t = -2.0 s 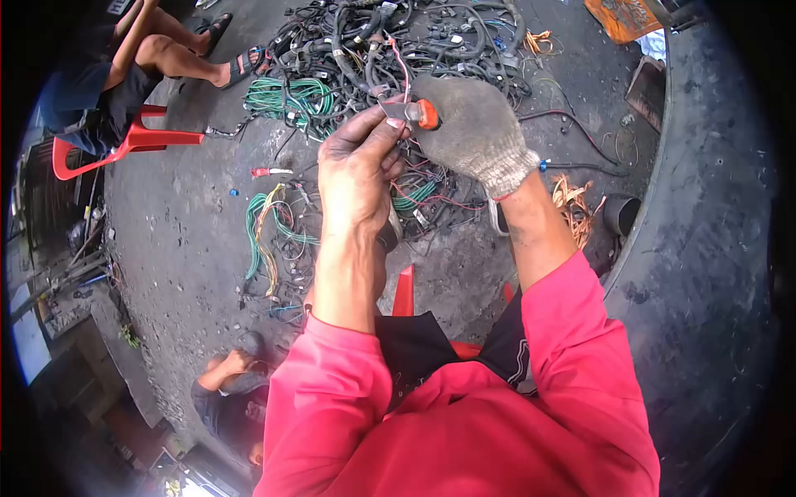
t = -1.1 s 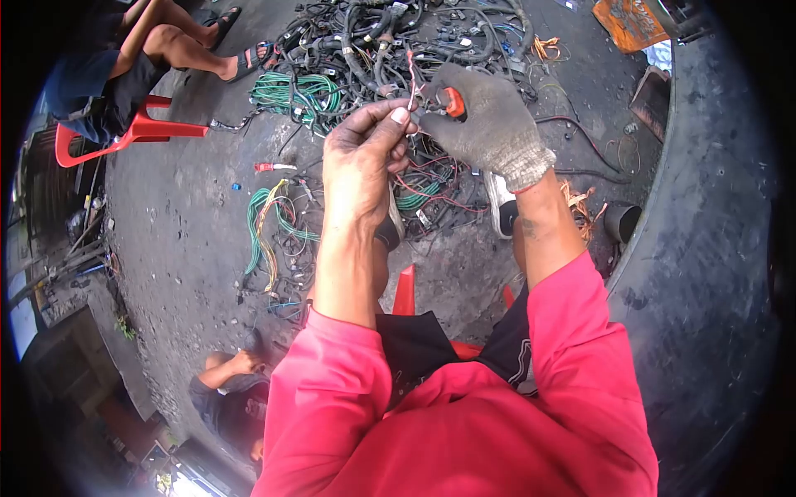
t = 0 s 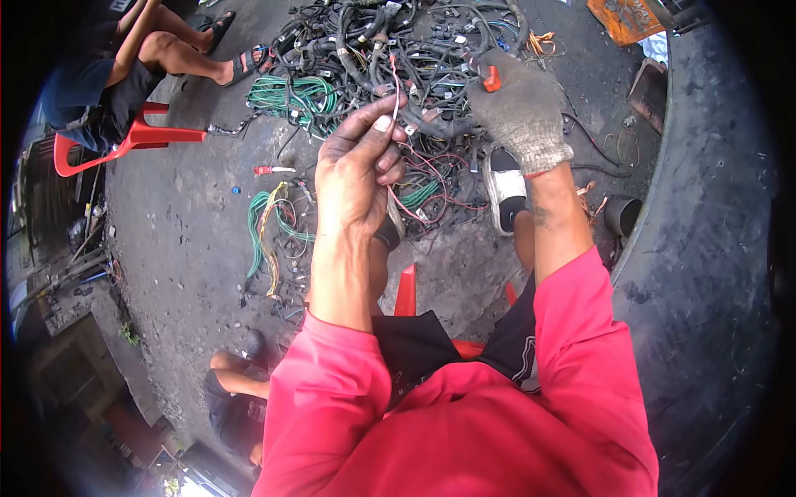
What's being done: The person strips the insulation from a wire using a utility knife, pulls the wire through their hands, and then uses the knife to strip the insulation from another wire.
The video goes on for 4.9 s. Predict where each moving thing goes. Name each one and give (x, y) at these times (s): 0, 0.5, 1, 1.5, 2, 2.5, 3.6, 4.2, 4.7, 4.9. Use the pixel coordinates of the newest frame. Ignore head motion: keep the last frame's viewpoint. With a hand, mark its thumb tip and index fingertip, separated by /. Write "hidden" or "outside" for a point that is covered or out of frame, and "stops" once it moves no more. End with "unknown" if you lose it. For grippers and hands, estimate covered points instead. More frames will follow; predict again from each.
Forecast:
orange utility knife: (491, 80) (428, 112) (428, 113) (507, 61) (437, 115) (467, 90) (431, 114) (514, 62) (482, 88) (484, 88)
thin pink wire: (396, 107) (408, 93) (410, 94) (417, 119) (406, 97) (413, 98) (413, 92) (400, 105) (428, 93) (431, 98)
left hand: (387, 120)/(396, 100) (398, 115)/(403, 106) (402, 114)/(403, 97) (407, 135)/(415, 116) (402, 113)/(406, 101) (407, 119)/(411, 101) (403, 118)/(410, 102) (386, 127)/(394, 110) (417, 114)/(423, 114) (422, 115)/(428, 117)
right hand: (485, 81)/(486, 73) (420, 117)/(427, 99) (419, 122)/(421, 103) (495, 63)/(501, 58) (424, 114)/(426, 101) (426, 87)/(425, 95) (418, 123)/(429, 109) (494, 71)/(502, 64) (438, 96)/(435, 95) (444, 93)/(438, 93)

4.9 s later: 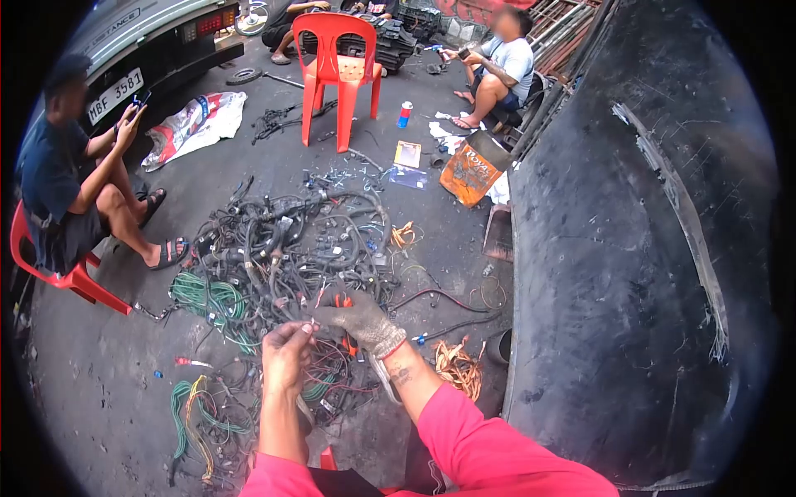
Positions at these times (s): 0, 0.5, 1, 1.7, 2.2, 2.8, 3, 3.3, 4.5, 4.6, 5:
orange utility knife: (343, 306) (337, 306) (331, 307) (348, 289) (368, 286) (366, 294) (371, 305) (367, 299) (331, 320) stops
thin pink wire: (313, 316) (310, 320) (299, 326) (326, 317) (345, 310) (338, 305) (334, 311) (333, 317) (319, 304) stops
left hand: (309, 328)/(313, 329) (306, 327)/(313, 327) (295, 334)/(301, 333) (339, 316)/(338, 296) (343, 313)/(345, 308) (337, 318)/(340, 319) (329, 325)/(333, 327) (328, 328)/(331, 327) (311, 322)/(315, 313) stops
right hand: (319, 314)/(317, 313) (310, 310)/(315, 312) (307, 315)/(308, 316) (355, 297)/(353, 293) (364, 289)/(362, 292) (345, 301)/(344, 299) (346, 302)/(340, 301) (342, 293)/(337, 294) (316, 326)/(322, 318) (317, 324)/(323, 316) (323, 318)/(331, 313)

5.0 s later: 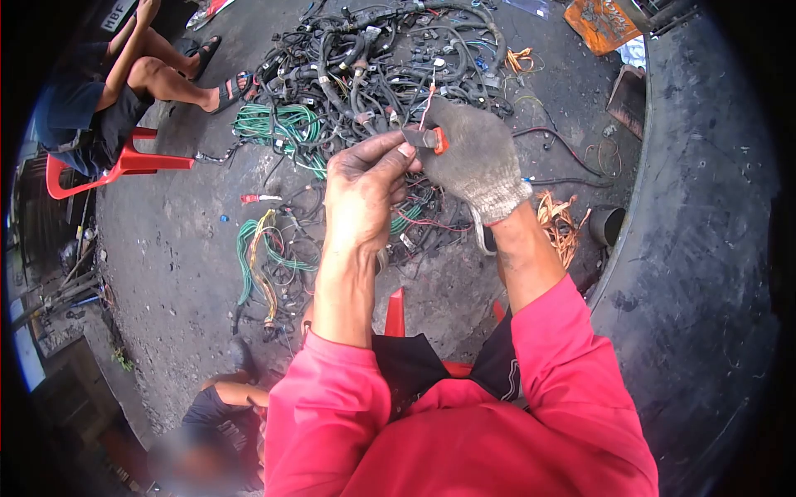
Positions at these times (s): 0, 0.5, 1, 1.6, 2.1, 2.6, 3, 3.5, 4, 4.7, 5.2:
orange utility knife: (438, 140) (467, 126) (443, 142) (431, 142) (431, 145) (499, 98) (455, 132) (438, 138) (485, 102) (435, 145) (436, 142)
thin pink wire: (424, 117) (394, 119) (416, 120) (418, 126) (421, 123) (430, 143) (407, 121) (420, 120) (420, 133) (410, 127) (420, 125)
left hand: (409, 147)/(416, 133) (387, 142)/(398, 129) (407, 146)/(411, 132) (405, 153)/(410, 144) (406, 155)/(414, 148) (417, 163)/(423, 146) (402, 140)/(408, 128) (410, 144)/(416, 128) (406, 154)/(415, 138) (401, 143)/(408, 136) (413, 151)/(414, 136)
right hand: (420, 136)/(433, 130) (450, 126)/(460, 113) (425, 143)/(432, 129) (417, 144)/(425, 129) (410, 150)/(426, 139) (470, 104)/(486, 101) (437, 133)/(445, 122) (414, 143)/(424, 131) (470, 104)/(479, 100) (418, 153)/(424, 137) (415, 147)/(427, 134)

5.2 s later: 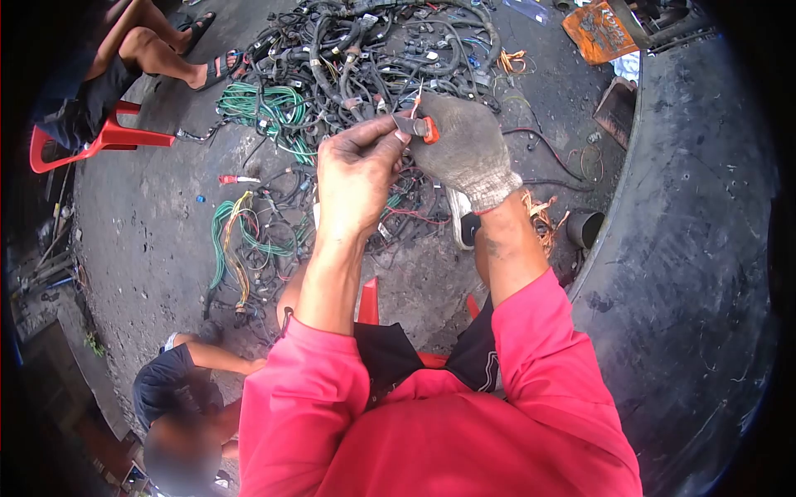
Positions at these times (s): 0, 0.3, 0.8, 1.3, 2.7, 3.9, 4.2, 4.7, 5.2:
orange utility knife: (428, 129) (442, 120) (434, 125) (424, 122) (434, 120) (620, 142) (593, 164) (408, 158) (438, 144)
thin pink wire: (414, 109) (408, 112) (389, 106) (409, 105) (353, 72) (384, 127) (287, 102) (335, 150) (343, 128)
left hand: (405, 135)/(407, 121) (402, 130)/(404, 114) (383, 126)/(386, 108) (396, 133)/(400, 115) (363, 108)/(365, 92) (320, 160)/(321, 158) (269, 129)/(282, 95) (295, 108)/(289, 90) (283, 105)/(289, 92)
right hand: (406, 132)/(420, 120) (424, 119)/(445, 113) (413, 129)/(423, 115) (408, 123)/(419, 117) (395, 124)/(379, 94) (648, 141)/(640, 130) (610, 121)/(599, 118) (364, 178)/(351, 151) (399, 158)/(387, 137)

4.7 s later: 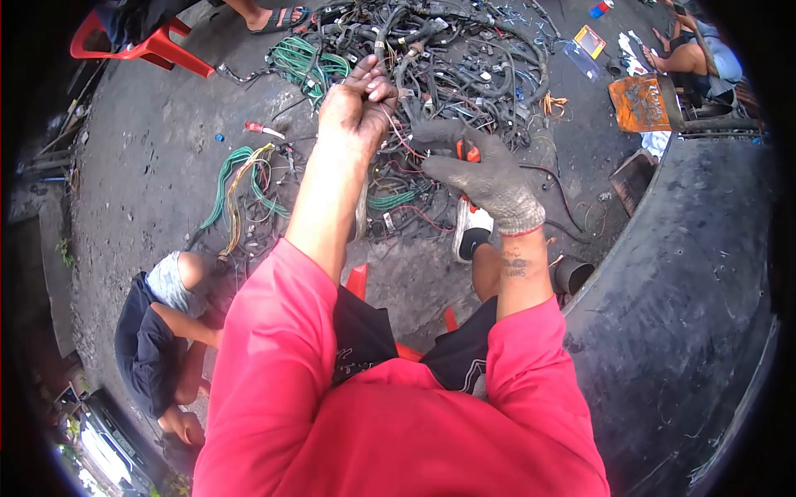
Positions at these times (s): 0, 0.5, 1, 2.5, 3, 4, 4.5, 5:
orange utility knife: (468, 154) (498, 151) (519, 141) (498, 145) (455, 143) (465, 130) (503, 138) (503, 153)
thin pink wire: (393, 127) (419, 108) (467, 115) (448, 125) (434, 96) (447, 91) (440, 94) (462, 119)
left hand: (373, 76)/(371, 57) (368, 68)/(374, 59) (447, 101)/(439, 112) (444, 120)/(444, 112) (422, 99)/(419, 97) (433, 96)/(441, 91) (428, 92)/(436, 91) (454, 111)/(452, 112)
right hand: (425, 157)/(418, 130) (463, 151)/(457, 130) (496, 133)/(486, 111) (468, 128)/(465, 121) (454, 161)/(458, 126) (444, 137)/(456, 98) (476, 129)/(492, 115) (482, 128)/(480, 119)

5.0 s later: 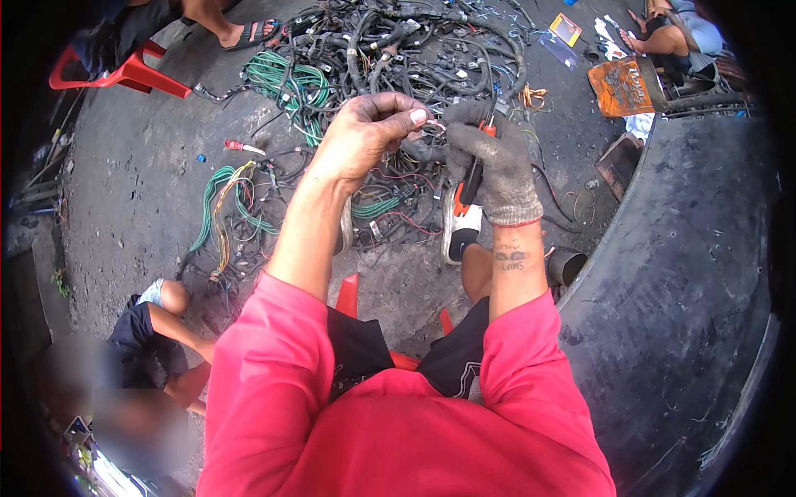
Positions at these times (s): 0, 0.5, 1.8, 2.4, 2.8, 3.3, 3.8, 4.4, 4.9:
orange utility knife: (479, 155) (480, 154) (442, 143) (440, 146) (437, 147) (448, 133) (447, 130) (460, 143) (461, 140)
thin pink wire: (434, 124) (444, 126) (429, 120) (422, 120) (425, 109) (419, 116) (412, 124) (403, 101) (407, 107)
left hand: (425, 116)/(423, 118) (431, 115)/(431, 113) (412, 118)/(415, 113) (409, 114)/(417, 112) (409, 111)/(417, 109) (427, 117)/(430, 110) (454, 138)/(428, 123) (437, 116)/(399, 127) (430, 114)/(397, 115)
right hand: (455, 132)/(452, 122) (457, 136)/(450, 114) (427, 147)/(433, 116) (421, 154)/(432, 110) (410, 150)/(418, 97) (421, 138)/(429, 93) (431, 140)/(442, 97) (430, 151)/(456, 117) (433, 146)/(461, 123)

